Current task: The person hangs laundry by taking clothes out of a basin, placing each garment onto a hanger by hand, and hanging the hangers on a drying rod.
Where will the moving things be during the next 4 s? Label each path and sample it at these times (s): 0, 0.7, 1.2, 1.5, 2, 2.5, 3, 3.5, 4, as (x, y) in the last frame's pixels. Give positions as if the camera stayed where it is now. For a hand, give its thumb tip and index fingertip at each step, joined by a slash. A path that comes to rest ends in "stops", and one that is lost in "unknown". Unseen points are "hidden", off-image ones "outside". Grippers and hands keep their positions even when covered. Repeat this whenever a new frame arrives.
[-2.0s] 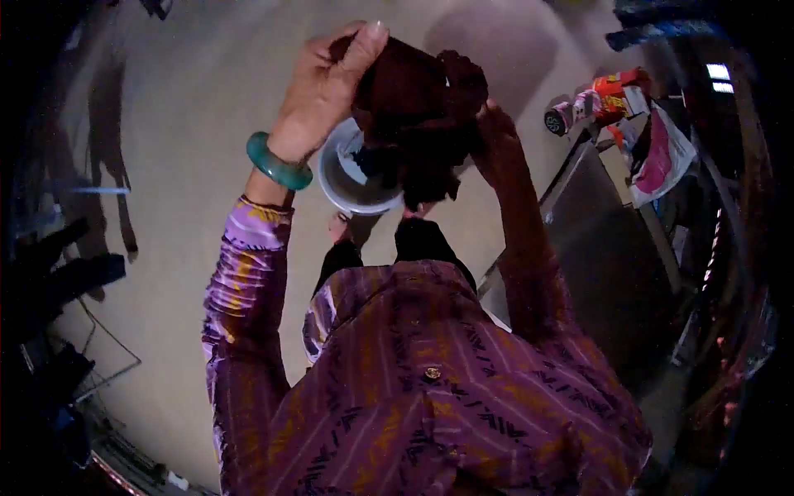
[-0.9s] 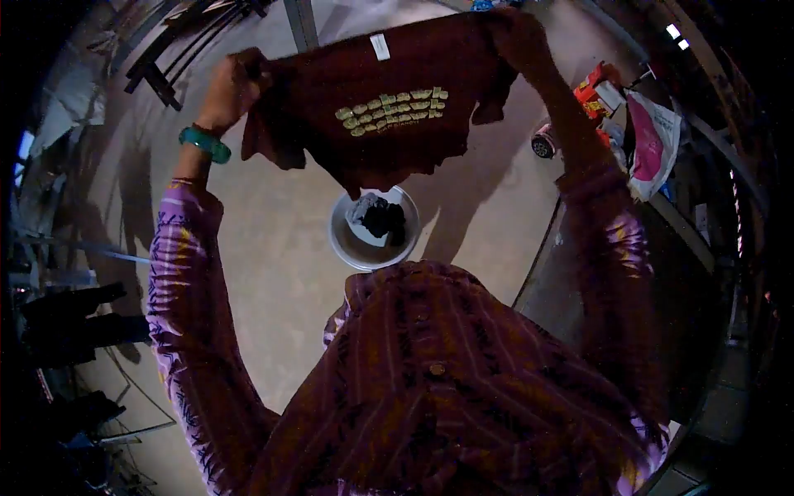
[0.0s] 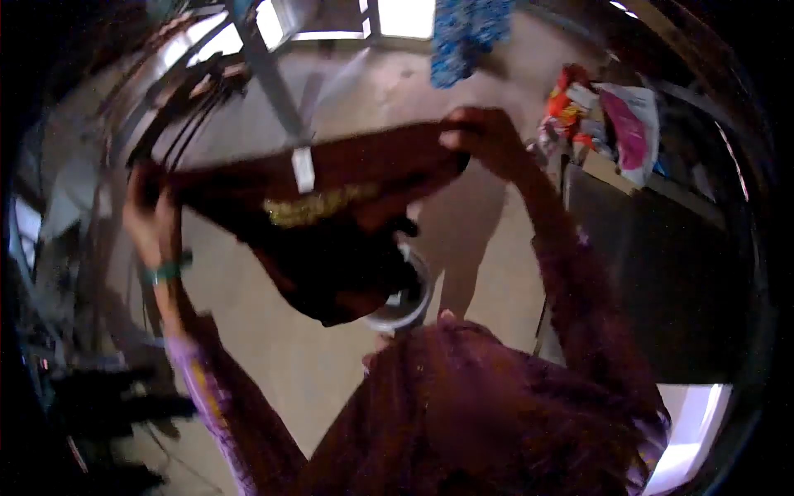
maroon printed T-shirt: (329, 217) (501, 242) (597, 185) (609, 173) (589, 207) (573, 199) (601, 188) (628, 211) (603, 216)
white plastic hanger: hidden hidden hidden hidden hidden hidden (651, 114) (571, 112) (554, 126)
left hand: (162, 183)/(157, 171) (439, 130)/(451, 122) (586, 126)/(595, 124) (591, 125)/(597, 121) (574, 141)/(577, 135) (557, 138)/(563, 132) (596, 150)/(596, 132) (614, 166)/(615, 152) (593, 183)/(596, 175)
right hand: (443, 139)/(443, 136) (579, 220)/(578, 217) unknown

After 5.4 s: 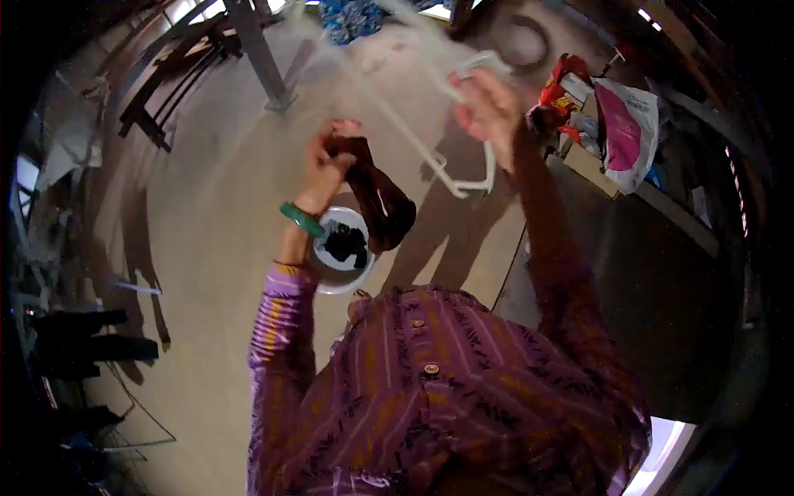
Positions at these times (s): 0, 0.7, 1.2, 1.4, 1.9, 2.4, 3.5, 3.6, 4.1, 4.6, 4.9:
maroon printed T-shirt: (378, 198) (292, 150) (279, 139) (287, 143) (302, 142) (292, 139) (316, 120) (301, 129) (283, 134) (272, 159) (256, 171)
white plastic hanger: (409, 81) (394, 87) (334, 94) (303, 78) (338, 65) (362, 71) (297, 41) (276, 55) (256, 78) (277, 77) (270, 55)
left hand: (350, 157)/(352, 134) (261, 78)/(269, 62) (201, 36)/(204, 39) (151, 61)/(153, 51) (189, 89)/(198, 83) (189, 88)/(198, 80) (232, 60)/(216, 57) (215, 75)/(200, 75) (201, 97)/(185, 100) (218, 104)/(203, 97) (190, 106)/(181, 90)
right hand: (460, 86)/(446, 83) (464, 63)/(423, 79) (376, 101)/(355, 126) (348, 125)/(348, 139) (418, 80)/(421, 77) (395, 69)/(403, 64) (438, 72)/(440, 34) (443, 102)/(432, 73) (405, 77)/(398, 58) (341, 85)/(342, 76) (347, 82)/(344, 71)

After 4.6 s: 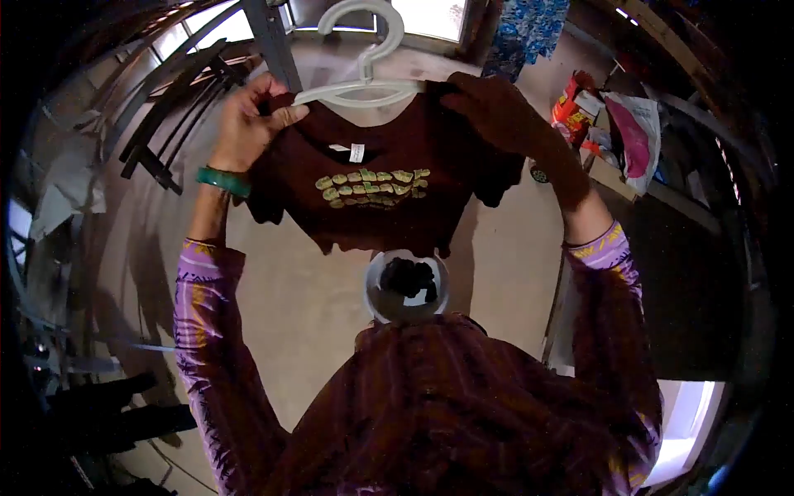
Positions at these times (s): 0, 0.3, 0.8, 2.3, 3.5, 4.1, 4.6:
maroon printed T-shirt: (375, 180) (380, 172) (399, 205) (539, 13) (511, 16) hidden hidden
white plastic hanger: (363, 92) (348, 70) (409, 129) hidden outside hidden hidden
left hand: (305, 109)/(284, 100) (272, 105)/(255, 87) (340, 146)/(291, 142) (361, 146)/(368, 146) (406, 89)/(423, 93) unknown
right hand: (453, 101)/(448, 93) (481, 94)/(473, 82) (523, 185)/(520, 161) unknown

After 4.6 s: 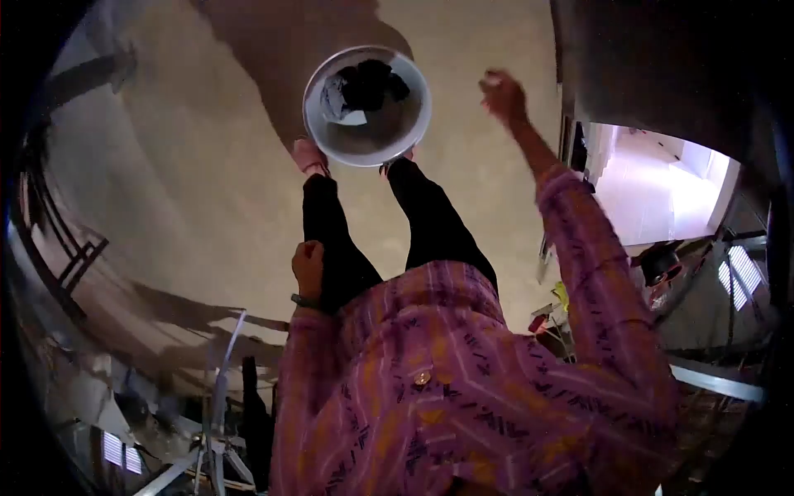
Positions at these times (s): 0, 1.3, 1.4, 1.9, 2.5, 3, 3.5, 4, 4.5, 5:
black trousers: (370, 84) (370, 134) (382, 164) (380, 262) (158, 417) (134, 443) (97, 381) (94, 392) (93, 378) (90, 369)
left hand: (313, 234)/(313, 235) (332, 200)/(327, 196) (343, 188)/(346, 180) (278, 282)/(312, 251) (162, 490)/(153, 478) outside (118, 457)/(111, 457) (114, 443)/(105, 443) (109, 428)/(103, 424) unknown
right hand: (492, 59)/(495, 54) (396, 156)/(397, 150) (413, 187)/(418, 178) (450, 272)/(433, 231) (185, 422)/(178, 406) (122, 467)/(100, 442) unknown

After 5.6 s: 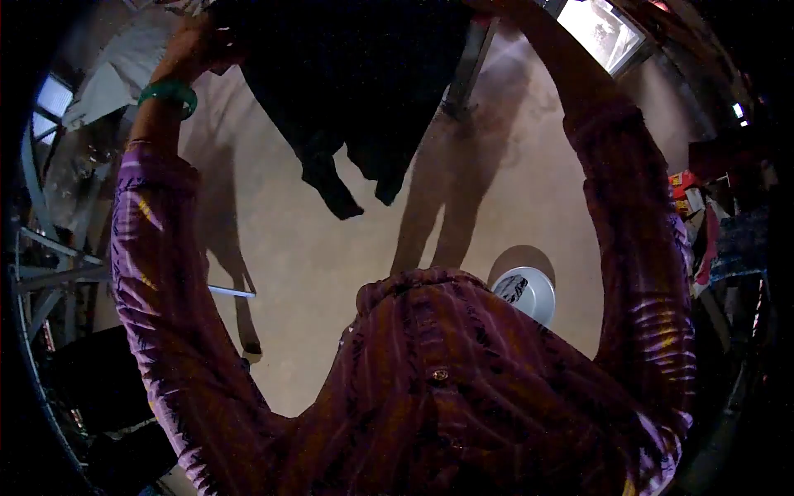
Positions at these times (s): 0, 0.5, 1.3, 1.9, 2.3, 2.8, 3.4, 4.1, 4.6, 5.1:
black trousers: (354, 74) (342, 40) (323, 22) (287, 87) (300, 171) (348, 101) (507, 56) (462, 16) (458, 10) (489, 12)
silver metal hanger: hidden hidden hidden hidden hidden hidden hidden hidden (643, 48) outside
left hand: (216, 36)/(215, 35) (201, 52)/(200, 42) (173, 54)/(179, 52) (141, 83)/(146, 94) (186, 161)/(179, 158) (176, 59)/(195, 51) outside outside outside unknown
right hand: outside/(457, 3) outside outside outside (389, 67)/(382, 55) (451, 37)/(450, 29) unknown

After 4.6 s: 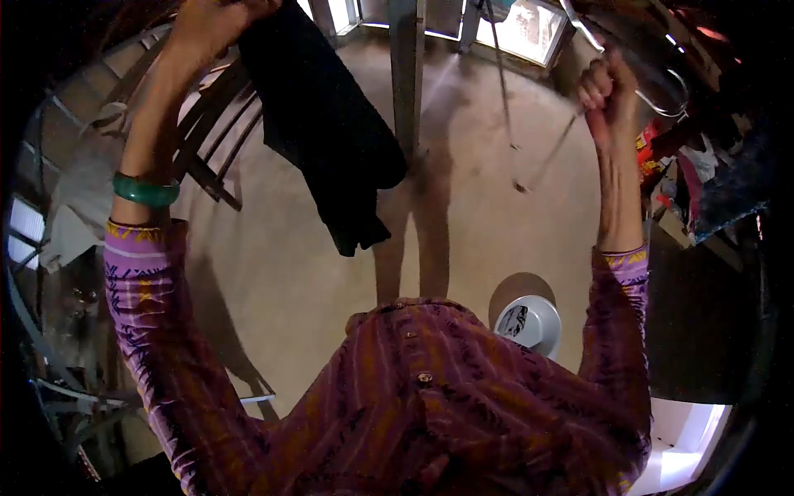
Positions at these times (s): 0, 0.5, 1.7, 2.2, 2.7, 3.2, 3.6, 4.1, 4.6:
black trousers: (329, 124) (358, 116) (480, 161) (490, 147) (424, 146) (427, 130) (462, 160) (612, 157) (683, 97)
silver metal hanger: (546, 68) (413, 28) (462, 74) (456, 16) (416, 38) (462, 54) (493, 67) (679, 40) hidden
left hand: outside outside (408, 81)/(387, 76) (356, 15)/(319, 20) (326, 49)/(288, 58) (232, 41)/(208, 27) (392, 77)/(364, 69) outside (590, 38)/(591, 41)
right hand: (617, 53)/(593, 45) (456, 15)/(442, 18) (489, 41)/(469, 43) (583, 160)/(577, 147) (550, 86)/(562, 62) (571, 70)/(584, 63) (576, 131)/(588, 139) (751, 150)/(757, 159) unknown

